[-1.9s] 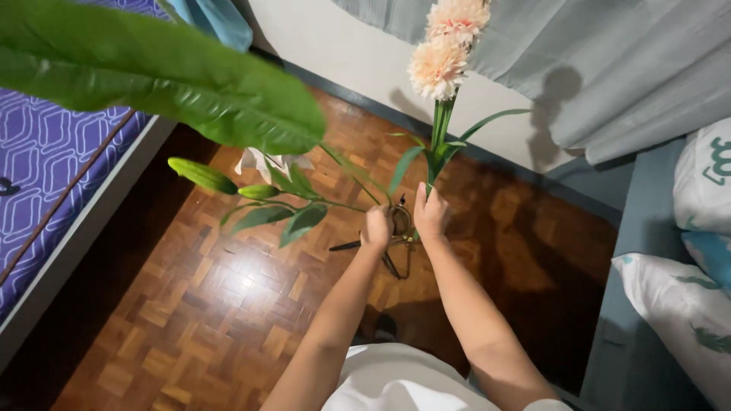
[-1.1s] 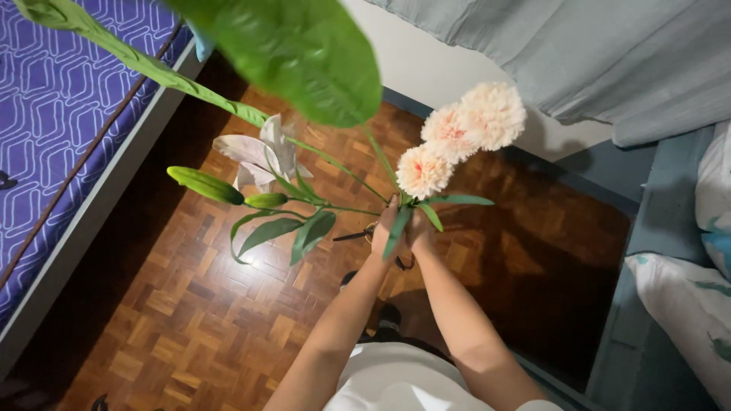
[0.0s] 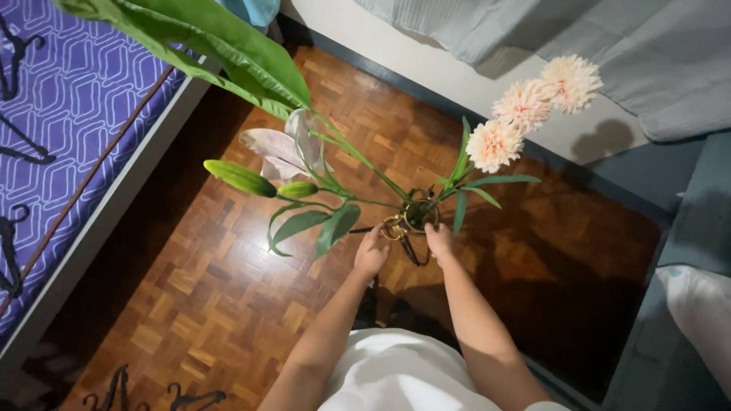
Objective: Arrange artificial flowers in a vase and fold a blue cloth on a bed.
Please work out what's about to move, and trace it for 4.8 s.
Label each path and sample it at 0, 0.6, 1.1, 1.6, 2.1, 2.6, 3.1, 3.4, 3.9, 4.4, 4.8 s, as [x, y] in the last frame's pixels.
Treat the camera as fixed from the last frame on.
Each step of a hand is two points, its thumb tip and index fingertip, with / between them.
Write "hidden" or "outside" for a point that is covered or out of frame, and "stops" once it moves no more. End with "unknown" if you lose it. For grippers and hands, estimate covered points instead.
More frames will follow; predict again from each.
peach artificial flower bunch: [500, 139] [489, 151] [491, 132] [492, 87] [495, 66] [489, 32] [498, 19] [496, 16] [511, 10] [511, 10] hidden
black and gold metal vase stand: [411, 223] [403, 222] [399, 200] [363, 126] [352, 61] [363, 25] [366, 10] [365, 8] [355, 27] stops
artificial lily with large green leaves: [297, 154] [277, 158] [258, 143] [203, 60] outside outside outside outside outside stops
left hand: [391, 243]/[386, 224] [392, 225]/[387, 219] [384, 208]/[382, 204] [350, 128]/[345, 112] [343, 72]/[338, 53] [360, 35]/[355, 24] [358, 38]/[354, 27] [356, 36]/[353, 25] [317, 75]/[313, 67] [202, 91]/[208, 107] [172, 73]/[167, 65]
right hand: [425, 224]/[434, 228] [412, 231]/[414, 243] [406, 212]/[414, 221] [374, 140]/[376, 154] [368, 79]/[371, 99] [377, 47]/[377, 67] [382, 27]/[377, 47] [374, 39]/[381, 53] [353, 89]/[360, 83] [222, 73]/[223, 83] [180, 49]/[179, 39]

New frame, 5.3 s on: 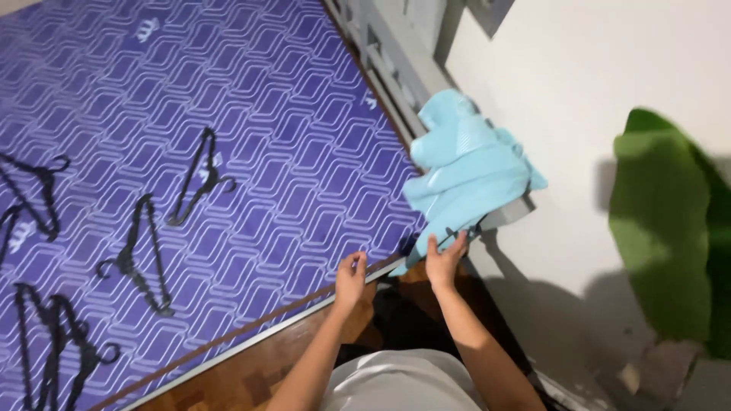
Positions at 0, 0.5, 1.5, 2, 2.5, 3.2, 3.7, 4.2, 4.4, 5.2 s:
light blue towel: [466, 174] [467, 166] [261, 251] [254, 279] [250, 274] [243, 291] [197, 291] [206, 296] [199, 297] [165, 317]
left hand: [364, 257]/[366, 256] [415, 240]/[411, 223] [222, 311]/[221, 304] [164, 347]/[168, 343] [201, 314]/[183, 307] [205, 301]/[203, 294] [113, 329]/[89, 321] [229, 310]/[198, 293] [183, 306]/[185, 301] [142, 302]/[122, 300]
right hand: [429, 237]/[462, 230] [455, 199]/[457, 202] [260, 268]/[254, 245] [260, 293]/[241, 282] [245, 246]/[249, 243] [217, 308]/[200, 280] [232, 253]/[222, 242] [182, 243]/[192, 237] [188, 253]/[176, 230] [148, 271]/[139, 275]

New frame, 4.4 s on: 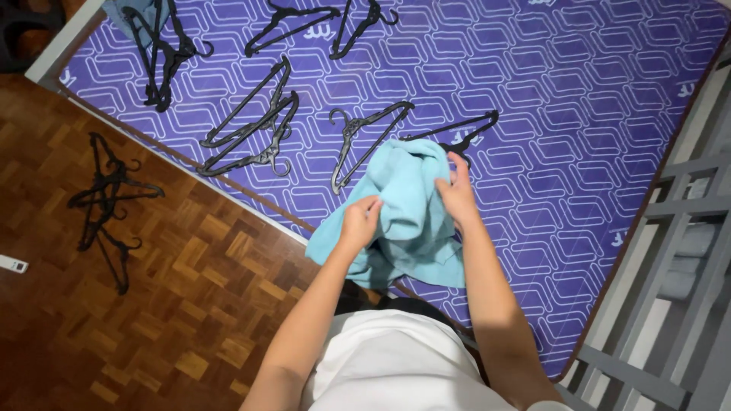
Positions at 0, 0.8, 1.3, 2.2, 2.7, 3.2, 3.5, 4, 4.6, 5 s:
light blue towel: [400, 215] [395, 214] [403, 197] [405, 206] [411, 194] [413, 186] [400, 190] [409, 185] [399, 204] [400, 202]
left hand: [381, 204]/[381, 200] [399, 188]/[392, 171] [359, 192]/[364, 181] [402, 180]/[407, 173] [387, 194]/[386, 181] [367, 204]/[367, 198] [413, 212]/[399, 204] [416, 197]/[408, 204] [414, 192]/[410, 182] [381, 185]/[382, 178]
right hand: [437, 183]/[447, 157] [419, 169]/[413, 166] [451, 147]/[453, 144] [408, 183]/[411, 153] [447, 151]/[443, 133] [475, 139]/[480, 123] [456, 141]/[459, 129] [442, 156]/[460, 132] [413, 203]/[412, 197] [429, 180]/[424, 178]

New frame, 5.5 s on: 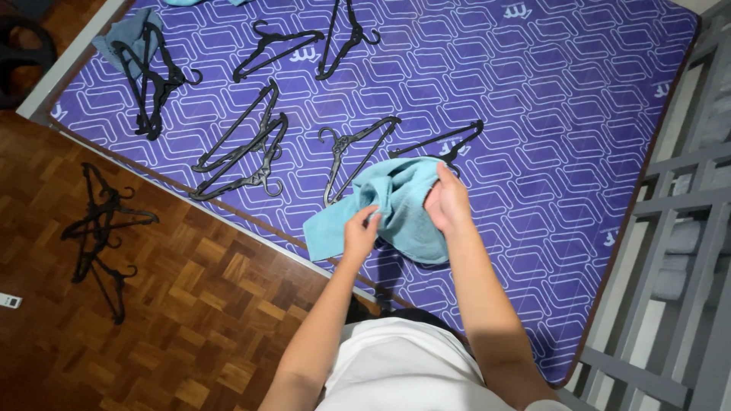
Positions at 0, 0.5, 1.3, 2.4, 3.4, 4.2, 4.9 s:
light blue towel: [394, 211] [386, 209] [390, 212] [382, 211] [383, 213] [421, 224] [419, 229]
left hand: [378, 218]/[378, 207] [410, 221]/[408, 213] [390, 196]/[386, 192] [387, 207]/[380, 184] [395, 202]/[394, 186] [361, 227]/[357, 223] [382, 255]/[373, 247]
right hand: [440, 164]/[430, 161] [432, 169]/[431, 169] [388, 241]/[404, 231] [385, 207]/[390, 192] [419, 194]/[416, 180] [511, 188]/[495, 181] [467, 217]/[456, 210]

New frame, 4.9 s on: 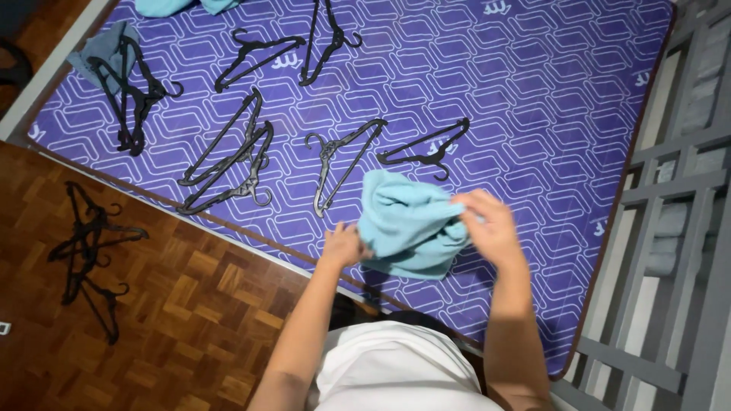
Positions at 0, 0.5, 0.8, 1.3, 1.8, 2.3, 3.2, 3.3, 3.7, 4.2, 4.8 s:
light blue towel: [411, 225] [410, 228] [412, 236] [404, 220] [412, 227] [414, 231] [404, 205] [403, 208] [403, 213] [406, 188] [434, 194]
left hand: [377, 253]/[367, 245] [379, 205]/[380, 216] [383, 232]/[376, 218] [293, 178]/[297, 162] [266, 203]/[263, 196] [280, 212]/[279, 201] [265, 149]/[263, 151] [277, 155]/[277, 155] [317, 177]/[318, 174] [237, 125]/[240, 133] [298, 155]/[300, 150]
right hand: [457, 210]/[447, 204] [453, 243]/[445, 242] [471, 260]/[465, 261] [509, 198]/[511, 188] [601, 197]/[603, 194] [587, 200]/[588, 197] [544, 165]/[557, 147] [533, 164]/[549, 146] [491, 165]/[503, 156] [570, 130]/[587, 127] [539, 129]/[547, 117]

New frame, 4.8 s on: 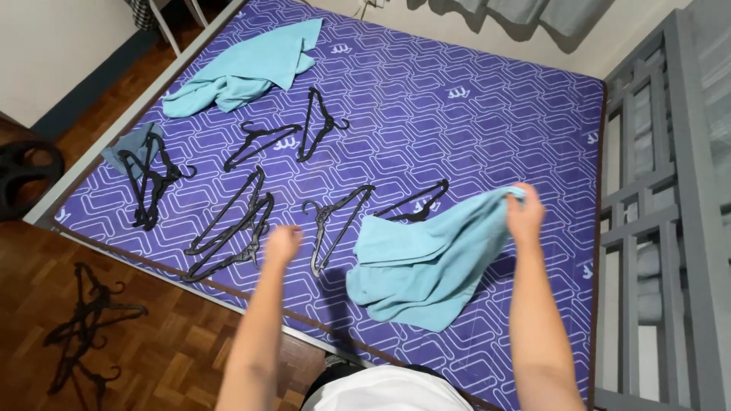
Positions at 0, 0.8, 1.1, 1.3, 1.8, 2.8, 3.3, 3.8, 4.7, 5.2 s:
light blue towel: [425, 263] [421, 247] [423, 243] [425, 250] [427, 263] [407, 286] [422, 265] [435, 251] [410, 269] [425, 254]
left hand: [297, 236]/[299, 231] [391, 242]/[392, 231] [354, 250]/[357, 240] [321, 256]/[323, 247] [303, 243]/[300, 240] [410, 238]/[405, 214] [385, 228]/[390, 222] [387, 259]/[386, 250] [390, 250]/[385, 244] [356, 265]/[348, 257]
right hand: [509, 198]/[514, 188] [485, 191]/[485, 179] [539, 176]/[550, 165] [573, 182]/[587, 175] [572, 203]/[581, 197] [416, 226]/[410, 220] [489, 198]/[486, 191] [542, 171]/[538, 168] [419, 225]/[417, 211] [478, 207]/[474, 195]

